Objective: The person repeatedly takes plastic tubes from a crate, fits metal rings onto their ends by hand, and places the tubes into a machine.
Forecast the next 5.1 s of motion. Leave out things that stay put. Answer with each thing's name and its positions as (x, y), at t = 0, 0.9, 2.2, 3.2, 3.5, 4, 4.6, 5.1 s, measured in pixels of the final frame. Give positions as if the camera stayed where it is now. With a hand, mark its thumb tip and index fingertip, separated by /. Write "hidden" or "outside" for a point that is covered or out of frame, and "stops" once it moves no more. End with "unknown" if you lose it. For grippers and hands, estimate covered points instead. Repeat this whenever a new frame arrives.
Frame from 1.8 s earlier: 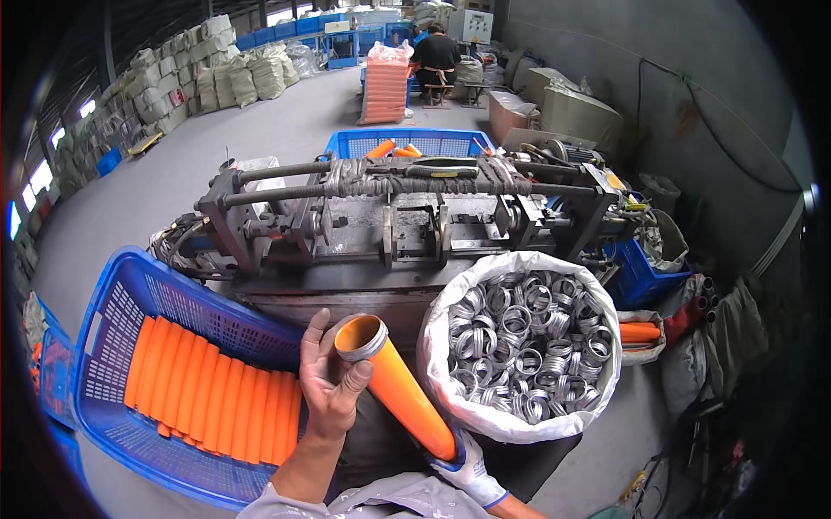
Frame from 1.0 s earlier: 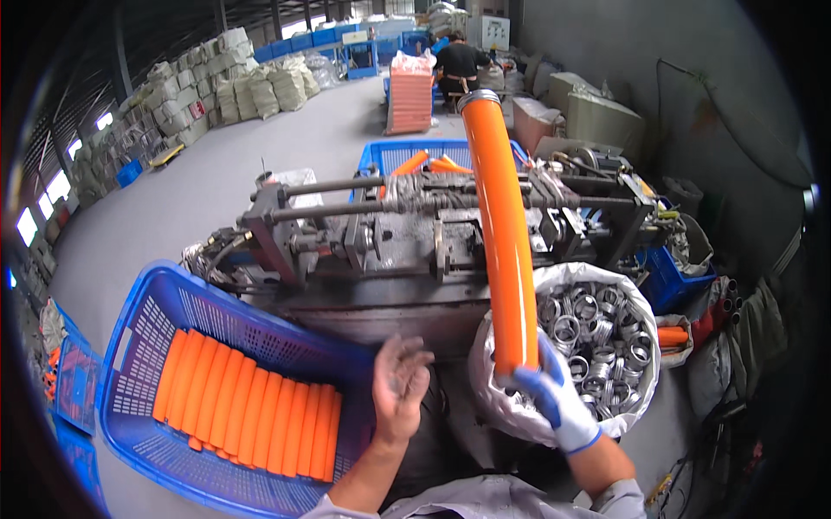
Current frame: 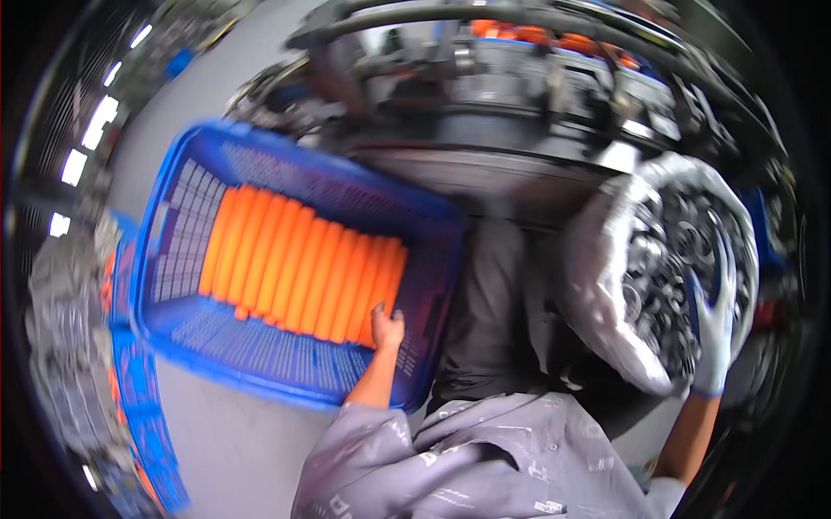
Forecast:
orange plastic tube: hidden hidden (388, 285) (596, 268) (592, 272) (596, 263) (590, 251) (586, 254)
threaded metal ring: hidden hidden hidden (696, 290) (692, 296) (688, 291) (692, 282) (685, 278)
left hand: (398, 308)/(380, 301) (289, 271)/(263, 261) (399, 302)/(377, 291) (584, 289)/(604, 244) (587, 282)/(611, 250) (582, 272)/(612, 240) (577, 257)/(610, 226) (574, 261)/(603, 232)
right hand: (693, 276)/(714, 238) (717, 284)/(728, 260) (688, 285)/(694, 263) (704, 318)/(692, 296) (700, 315)/(686, 286) (679, 321)/(693, 271) (686, 311)/(695, 264) (682, 298)/(684, 264)

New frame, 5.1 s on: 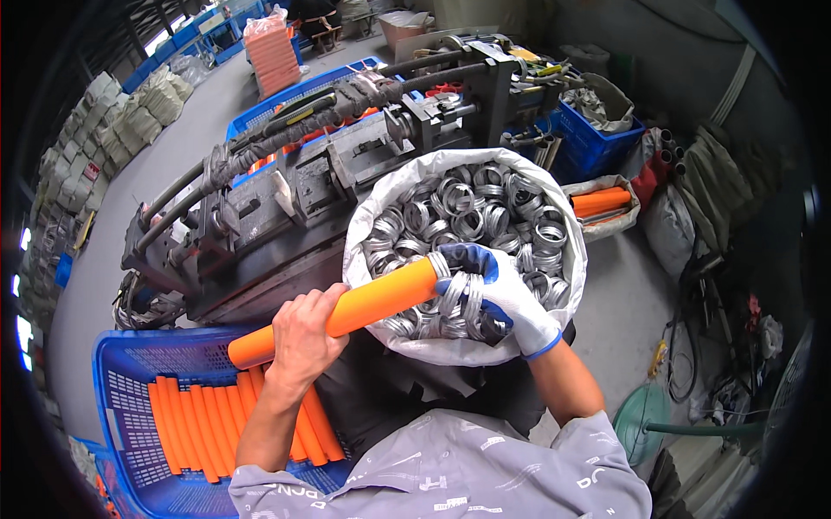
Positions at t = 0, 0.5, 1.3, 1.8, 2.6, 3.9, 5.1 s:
orange plastic tube: (340, 313) (291, 292) (270, 315) (316, 381) (310, 397) (306, 329) (334, 301)
threaded metal ring: (439, 267) (293, 210) (160, 246) (236, 328) (226, 338) (193, 346) (218, 323)
threaded metal ring: hidden hidden hidden hidden hidden (439, 297) (473, 270)
left hand: (339, 322)/(341, 290) (325, 332)/(309, 297) (299, 304)/(306, 277) (217, 320)/(246, 282) (218, 334)/(233, 302) (262, 337)/(283, 317) (276, 312)/(300, 294)
right hand: (440, 286)/(436, 256) (458, 281)/(459, 256) (419, 364)/(412, 292) (427, 439)/(409, 398) (426, 449)/(401, 416) (455, 322)/(446, 256) (433, 320)/(450, 225)

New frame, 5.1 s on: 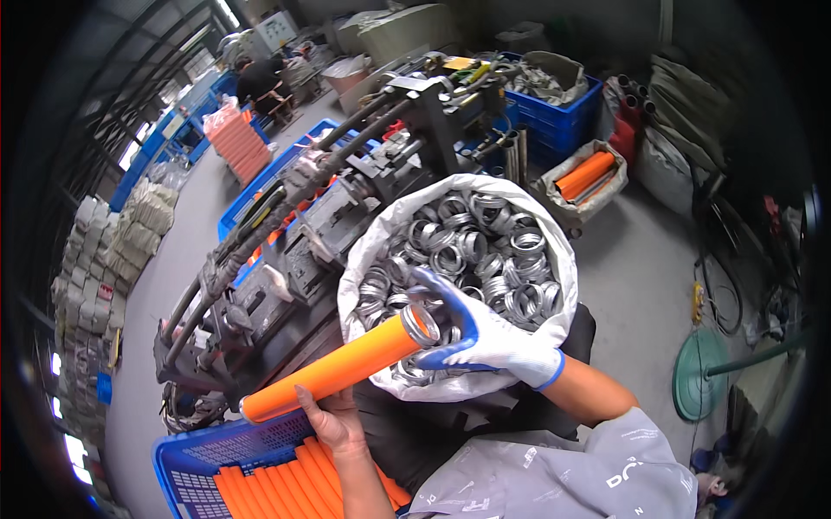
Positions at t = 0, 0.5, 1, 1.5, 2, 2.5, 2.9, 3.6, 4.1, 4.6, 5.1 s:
orange plastic tube: (338, 368) (336, 370) (316, 320) (290, 250) (303, 249) (288, 256) stops
orange plastic tube: hidden hidden hidden hidden hidden hidden (378, 446) (325, 361) (374, 392) (383, 391) (387, 374)
threaded metal ring: (247, 410) (245, 410) (250, 377) (232, 312) (242, 306) (233, 312) stops
threaded metal ring: (419, 324) (422, 320) (382, 265) (347, 192) (361, 195) (337, 205) stops
threaded metal ring: hidden hidden hidden hidden hidden hidden hidden (461, 285) (448, 322) (457, 325) (433, 321)
left hand: (295, 389)/(313, 368) (301, 388)/(316, 365) (286, 339)/(301, 321) (276, 249)/(286, 249) (291, 241)/(306, 246) (304, 345)/(303, 340) (400, 458)/(384, 468) (337, 405)/(310, 380) (361, 416)/(350, 378) (372, 412)/(360, 377) (378, 410)/(354, 379)
right hand: (422, 367)/(417, 271) (407, 327)/(410, 276) (461, 270)/(467, 235) (453, 295)/(459, 262) (465, 313)/(462, 272) (481, 296)/(466, 267) (493, 295)/(472, 268) (480, 276)/(460, 276) (449, 341)/(431, 284) (439, 348)/(435, 280) (535, 254)/(529, 237)

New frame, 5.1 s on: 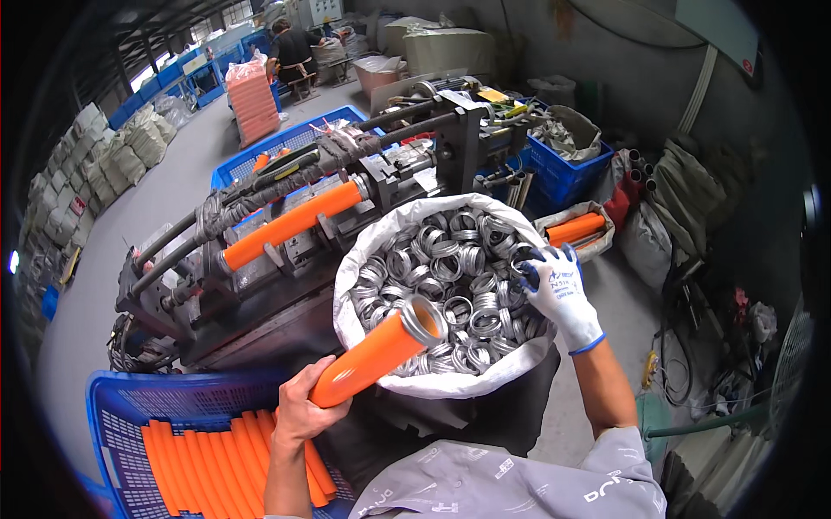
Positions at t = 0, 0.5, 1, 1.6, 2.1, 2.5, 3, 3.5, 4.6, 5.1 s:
orange plastic tube: (367, 362) (261, 353) (270, 330) (225, 368) (303, 377) (297, 379) (303, 348) (282, 219) (290, 227) (289, 229)
threaded metal ring: (423, 320) (214, 286) (261, 265) (146, 317) (184, 397) (176, 395) (213, 380) (202, 265) (215, 268) (218, 269)
threaded metal ring: (526, 263) (467, 315) (449, 326) (429, 338) (423, 343) (413, 350) (390, 312) (362, 178) (364, 189) (357, 193)
left hand: (349, 397)/(333, 360) (316, 388)/(297, 367) (308, 377)/(277, 357) (275, 388)/(251, 370) (270, 388)/(279, 363) (279, 388)/(280, 363) (264, 357)/(284, 339) (272, 212)/(281, 214) (297, 241)/(289, 211) (293, 249)/(286, 217)
right hand: (525, 283)/(523, 267) (470, 342)/(468, 280) (453, 356)/(445, 285) (438, 365)/(436, 285) (430, 371)/(427, 284) (420, 350)/(407, 322) (434, 344)/(437, 274) (457, 313)/(459, 283) (458, 312)/(460, 287) (450, 334)/(453, 294)

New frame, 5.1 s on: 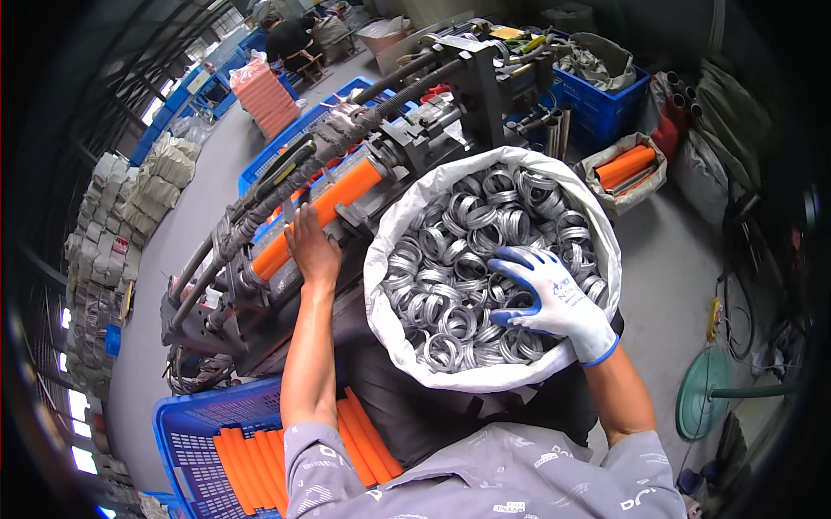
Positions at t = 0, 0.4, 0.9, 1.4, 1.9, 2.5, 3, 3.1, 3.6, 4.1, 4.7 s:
orange plastic tube: hidden hidden (369, 423) (359, 434) (380, 374) (256, 148) (250, 137) (229, 133) (210, 124) (276, 352) (358, 321)
left hand: (325, 236)/(311, 206) (328, 340)/(316, 332) (386, 436)/(366, 443) (372, 433)/(354, 432) (365, 382)/(350, 350) (204, 246)/(177, 245) (207, 239)/(177, 238) (205, 242)/(175, 241) (195, 256)/(172, 258) (246, 342)/(256, 324) (373, 376)/(340, 341)
right hand: (499, 313)/(498, 266) (524, 312)/(515, 281) (540, 309)/(530, 288) (558, 324)/(553, 308) (478, 384)/(466, 282) (297, 151)/(285, 103) (259, 125)/(246, 107) (249, 128)/(238, 106) (253, 121)/(249, 77) (410, 331)/(401, 286) (431, 305)/(420, 278)

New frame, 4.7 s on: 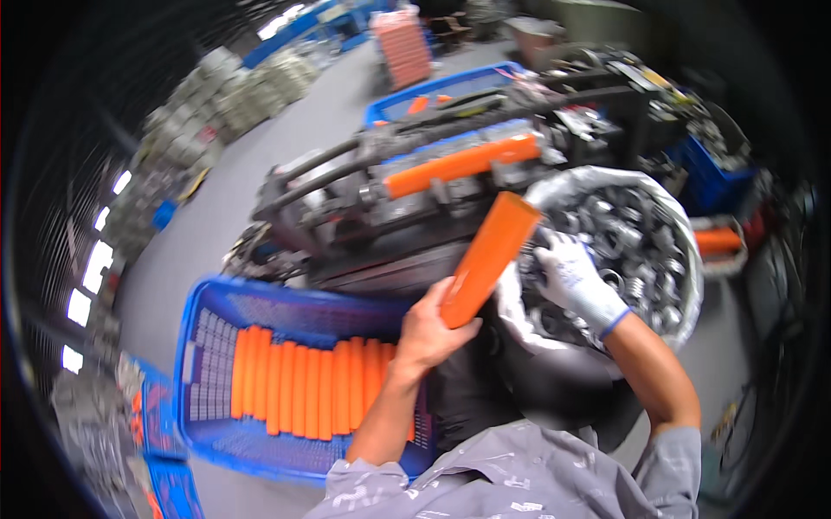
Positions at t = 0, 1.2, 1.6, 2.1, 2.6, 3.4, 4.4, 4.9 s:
orange plastic tube: (483, 266) (492, 294) (501, 289) (505, 318) (499, 325) (483, 288) (456, 311) (453, 299)
threaded metal ring: hidden (615, 270) (620, 286) (609, 292) (598, 295) (536, 234) (331, 307) (336, 296)
left hand: (474, 322)/(456, 279) (477, 338)/(469, 300) (478, 334)/(472, 293) (482, 336)/(492, 297) (481, 341)/(492, 303) (469, 333)/(457, 294) (430, 310)/(443, 294) (432, 300)/(446, 284)
right hand: (543, 280)/(543, 253) (608, 313)/(610, 296) (632, 279)/(615, 269) (622, 300)/(612, 271) (599, 309)/(603, 259) (573, 319)/(571, 287) (586, 307)/(571, 271) (572, 291)/(564, 265)

